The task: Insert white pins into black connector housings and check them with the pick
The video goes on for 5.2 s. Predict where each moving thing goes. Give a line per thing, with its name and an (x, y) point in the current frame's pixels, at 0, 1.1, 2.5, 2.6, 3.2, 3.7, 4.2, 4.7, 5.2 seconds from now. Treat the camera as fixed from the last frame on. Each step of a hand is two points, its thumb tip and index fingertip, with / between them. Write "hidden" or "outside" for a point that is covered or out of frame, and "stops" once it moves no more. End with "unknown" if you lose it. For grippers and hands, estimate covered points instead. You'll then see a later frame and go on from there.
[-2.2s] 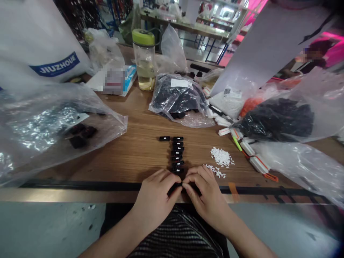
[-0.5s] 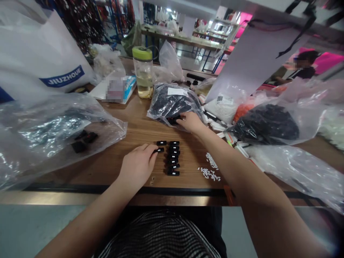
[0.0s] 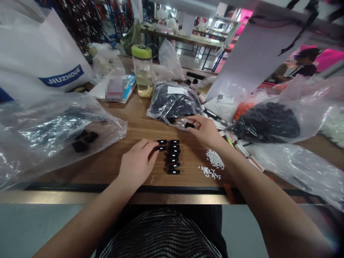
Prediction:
black connector housing: (190, 125) (186, 185) (184, 186) (183, 186) (183, 186) (182, 186) (186, 183) (185, 184) (182, 185)
left hand: (155, 150)/(158, 146) (178, 189)/(185, 185) stops
right hand: (189, 129)/(187, 119) (224, 175)/(221, 176) (197, 188)/(196, 191) (189, 187)/(189, 191) (188, 185)/(187, 189) (189, 191)/(181, 188) (222, 179)/(222, 181) (209, 184)/(209, 186) (187, 185)/(187, 190)

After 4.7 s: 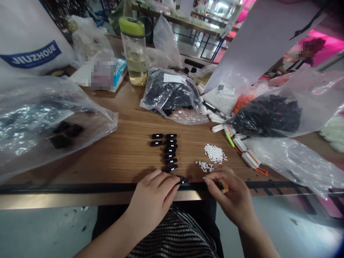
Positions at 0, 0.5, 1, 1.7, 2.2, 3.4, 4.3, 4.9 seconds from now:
black connector housing: (183, 181) (180, 183) (180, 184) (154, 150) stops
black connector housing: hidden hidden hidden hidden (166, 112) (182, 183) (181, 181) (178, 182)
left hand: (177, 186)/(181, 182) (176, 186)/(180, 183) (176, 187)/(181, 184) (148, 154)/(149, 152) (146, 153)/(145, 147) (175, 186)/(179, 182) stops
right hand: (208, 180)/(207, 182) (185, 182)/(184, 188) (190, 188)/(182, 184) (193, 130)/(189, 132) (164, 114)/(170, 117) (198, 179)/(193, 174) (198, 176)/(199, 181) (184, 182)/(185, 188)

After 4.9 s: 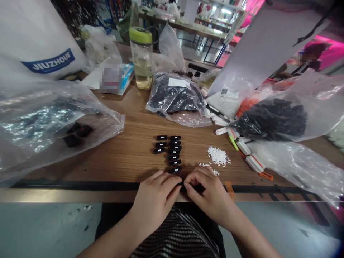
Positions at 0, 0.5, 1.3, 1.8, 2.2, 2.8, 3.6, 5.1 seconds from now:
black connector housing: (182, 183) (182, 184) (182, 183) (185, 181) (185, 181) (182, 184) (181, 183) (159, 158)
left hand: (178, 186)/(182, 183) (178, 186)/(182, 184) (179, 185)/(182, 183) (179, 185)/(183, 183) (179, 185)/(183, 182) (178, 186)/(181, 184) (178, 185)/(181, 182) (155, 163)/(155, 160)
right hand: (188, 183)/(189, 189) (188, 183)/(190, 189) (194, 185)/(187, 185) (213, 165)/(212, 167) (214, 163)/(211, 165) (189, 182)/(188, 189) (189, 186)/(179, 185) (197, 116)/(190, 110)

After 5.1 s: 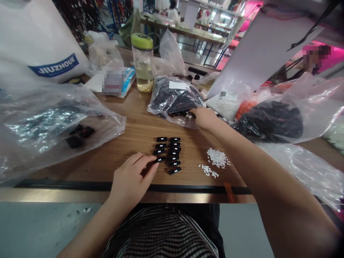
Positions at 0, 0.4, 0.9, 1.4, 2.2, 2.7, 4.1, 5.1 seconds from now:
black connector housing: hidden (196, 117) (187, 184) (184, 184) (184, 184) (184, 184) (184, 184) (181, 185)
left hand: (155, 164)/(155, 161) (155, 164)/(155, 161) (171, 186)/(175, 178) (178, 188)/(184, 185) (179, 188)/(183, 184) (179, 188)/(183, 185) (179, 189)/(182, 185) (177, 188)/(180, 186)
right hand: (197, 118)/(190, 112) (199, 120)/(195, 119) (194, 186)/(191, 179) (217, 175)/(214, 174) (224, 176)/(222, 177) (225, 178)/(226, 184) (225, 179)/(227, 184) (189, 188)/(182, 188)

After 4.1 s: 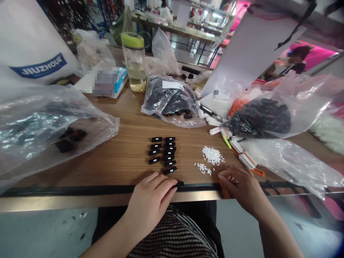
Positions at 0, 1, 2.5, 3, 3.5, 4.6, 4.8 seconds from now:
black connector housing: (180, 183) (177, 184) (179, 183) (177, 186) (176, 185) (152, 167) (154, 167)
left hand: (174, 188)/(178, 184) (173, 188)/(176, 186) (174, 187)/(178, 184) (174, 188)/(177, 186) (173, 188)/(176, 186) (149, 172)/(149, 168) (149, 173)/(151, 167)
right hand: (220, 175)/(222, 181) (184, 187)/(177, 187) (217, 171)/(217, 173) (182, 183)/(180, 190) (183, 187)/(176, 188) (229, 141)/(227, 140) (225, 141)/(227, 142)

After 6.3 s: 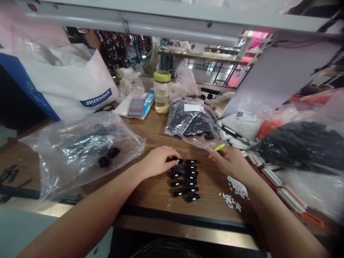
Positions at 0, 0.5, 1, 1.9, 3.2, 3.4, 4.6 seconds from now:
black connector housing: (177, 161) (177, 163) (180, 161) (180, 161) (177, 159) (179, 159) (184, 153)
green-handled pick: (219, 148) (219, 146) (204, 152) (194, 157) (195, 156) (202, 155) (206, 160)
left hand: (177, 161)/(181, 160) (176, 164)/(181, 163) (178, 162)/(181, 160) (178, 162)/(181, 161) (177, 163)/(181, 161) (176, 161)/(181, 160) (176, 168)/(181, 167)
right hand: (209, 150)/(210, 158) (205, 145)/(204, 152) (194, 150)/(190, 157) (186, 157)/(185, 165) (185, 157)/(184, 164) (193, 154)/(189, 159) (194, 161)/(189, 167)

